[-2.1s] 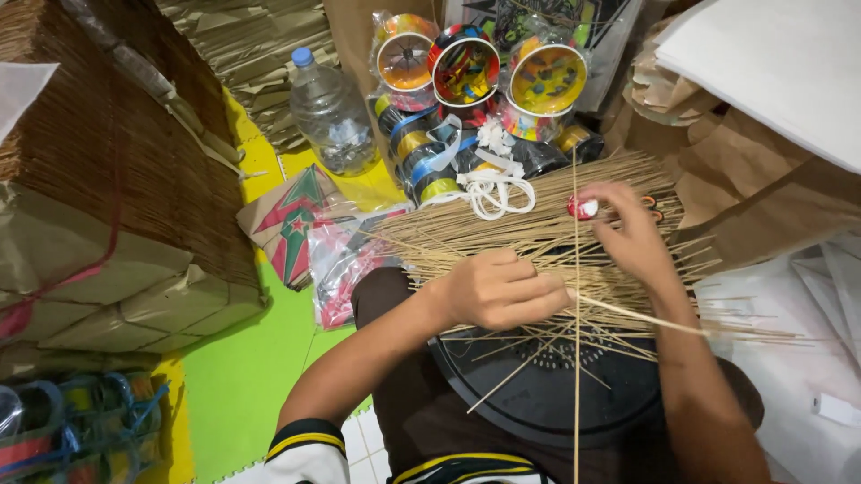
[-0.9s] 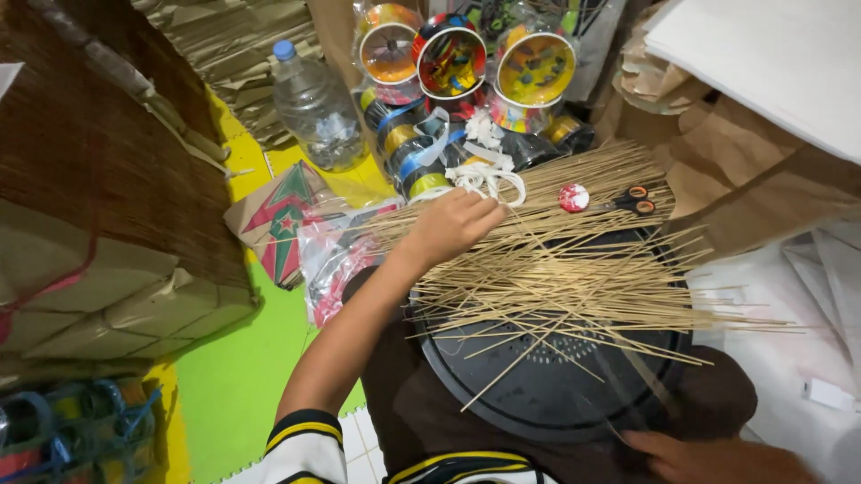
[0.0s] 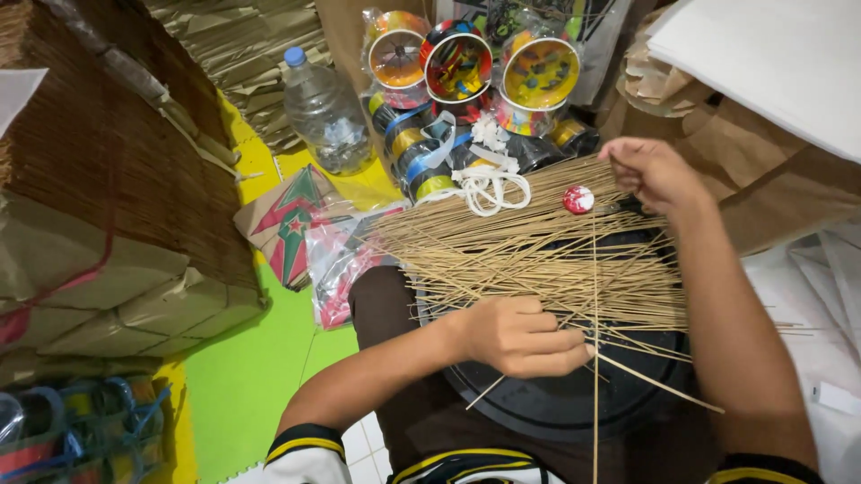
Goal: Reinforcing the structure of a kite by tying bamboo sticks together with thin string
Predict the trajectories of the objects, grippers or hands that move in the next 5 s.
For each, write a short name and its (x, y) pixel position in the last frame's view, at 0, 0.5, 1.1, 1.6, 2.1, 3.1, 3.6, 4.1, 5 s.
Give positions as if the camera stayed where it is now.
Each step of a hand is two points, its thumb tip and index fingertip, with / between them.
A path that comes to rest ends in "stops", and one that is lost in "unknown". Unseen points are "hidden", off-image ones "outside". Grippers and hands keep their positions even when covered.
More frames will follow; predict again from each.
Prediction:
crossed bamboo stick kite frame: (595, 352) (595, 328) (562, 271) (556, 227) (543, 238) (560, 275) (561, 287) (565, 268) (560, 268)
left hand: (585, 350)/(585, 347) (588, 324)/(582, 325) (540, 269)/(548, 261) (557, 227)/(560, 215) (543, 235)/(544, 223) (554, 278)/(556, 270) (555, 291)/(557, 284) (545, 263)/(547, 256) (538, 258)/(546, 266)
right hand: (617, 142)/(606, 150) (568, 213)/(565, 212) (569, 300)/(547, 295) (575, 271)/(548, 262) (577, 263)/(562, 244) (575, 280)/(570, 273) (575, 292)/(575, 297) (580, 277)/(582, 280) (567, 279)/(577, 288)

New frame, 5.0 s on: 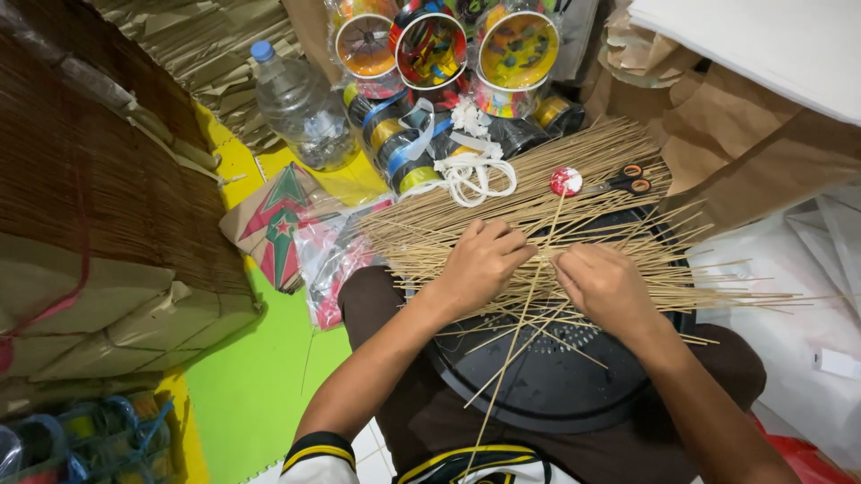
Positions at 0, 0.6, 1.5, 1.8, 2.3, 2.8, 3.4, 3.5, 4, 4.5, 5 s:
crossed bamboo stick kite frame: (545, 253) (541, 255) (545, 258) (541, 266) (541, 266) (542, 266) (537, 259) (535, 260) (552, 294) (555, 308) (515, 254)
left hand: (521, 244)/(530, 252) (527, 252)/(525, 256) (527, 270)/(528, 255) (539, 283)/(542, 285) (541, 272)/(547, 281) (540, 275)/(549, 283) (539, 267)/(547, 269) (537, 267)/(545, 268) (547, 298)/(557, 301) (542, 324)/(554, 323) (509, 264)/(523, 261)
right hand: (554, 263)/(564, 271) (551, 268)/(557, 271) (558, 259)/(568, 267) (559, 253)/(562, 252) (562, 252)/(562, 241) (573, 249)/(565, 244) (562, 261)/(561, 250) (568, 267)/(566, 254) (573, 240)/(575, 239) (559, 256)/(548, 255) (534, 292)/(528, 284)

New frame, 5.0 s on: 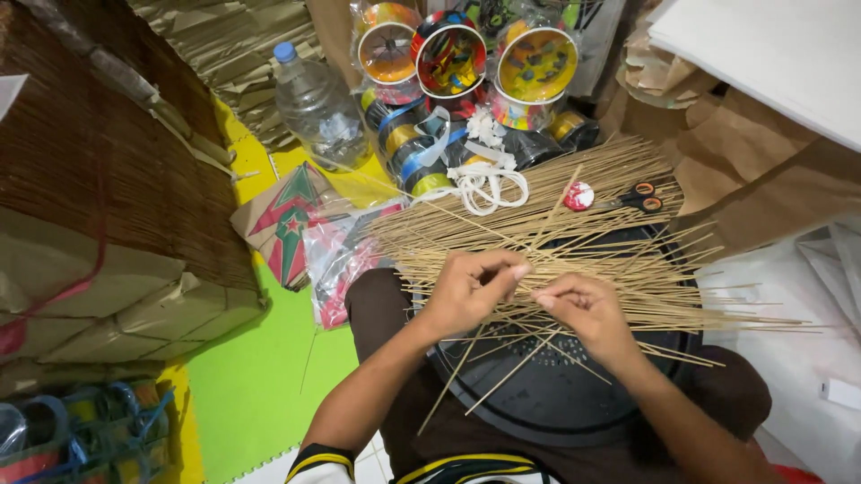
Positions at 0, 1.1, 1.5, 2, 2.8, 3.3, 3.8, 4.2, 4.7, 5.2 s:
crossed bamboo stick kite frame: (527, 262) (542, 278) (544, 283) (550, 282) (555, 284) (554, 289) (551, 288) (545, 275) stops
left hand: (521, 273)/(535, 270) (540, 283)/(549, 286) (542, 288)/(554, 287) (546, 292)/(557, 293) (551, 298)/(563, 300) (550, 301)/(561, 304) (548, 299)/(559, 299) (541, 286)/(551, 289) (544, 283)/(549, 281) (545, 281)/(553, 273)
right hand: (543, 302)/(537, 294) (577, 257)/(568, 242) (580, 231)/(578, 206) (587, 233)/(586, 200) (593, 226)/(589, 195) (593, 231)/(588, 187) (590, 243)/(583, 198) (566, 284)/(542, 248) (522, 325)/(499, 279) (481, 303)/(447, 267)

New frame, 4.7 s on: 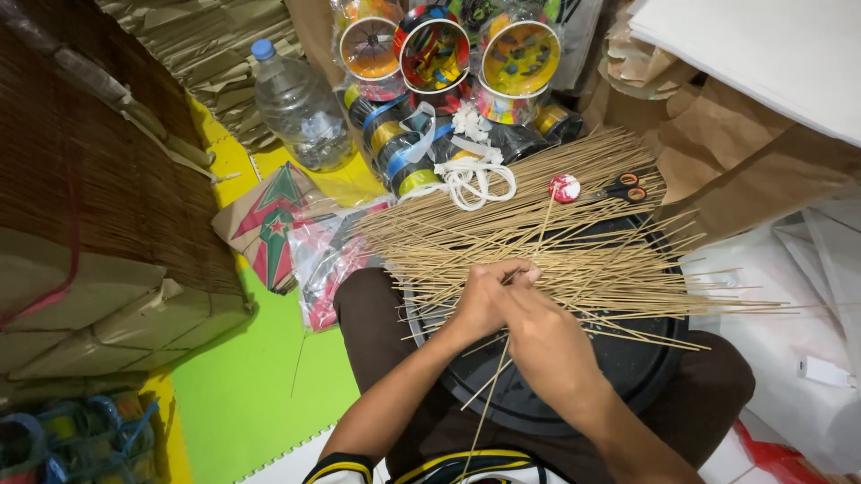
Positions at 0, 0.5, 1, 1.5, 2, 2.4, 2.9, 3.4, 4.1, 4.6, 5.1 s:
crossed bamboo stick kite frame: (533, 268) (534, 268) (529, 266) (523, 258) (525, 254) (530, 248) (537, 268) (542, 266) (538, 269) (530, 263) (524, 258)
left hand: (531, 279)/(536, 277) (532, 277)/(540, 269) (537, 269)/(538, 266) (528, 262)/(537, 264) (528, 257)/(537, 257) (532, 251)/(540, 255) (539, 276)/(547, 269) (539, 280)/(547, 270) (539, 276)/(549, 266) (538, 269)/(542, 265) (527, 261)/(534, 255)
right hand: (512, 323)/(488, 277) (470, 303)/(434, 268) (455, 303)/(415, 283) (472, 353)/(428, 335) (511, 363)/(461, 340) (533, 351)/(504, 328) (559, 278)/(555, 259) (544, 267)/(547, 254) (564, 284)/(568, 272) (548, 346)/(530, 350) (547, 374)/(527, 357)

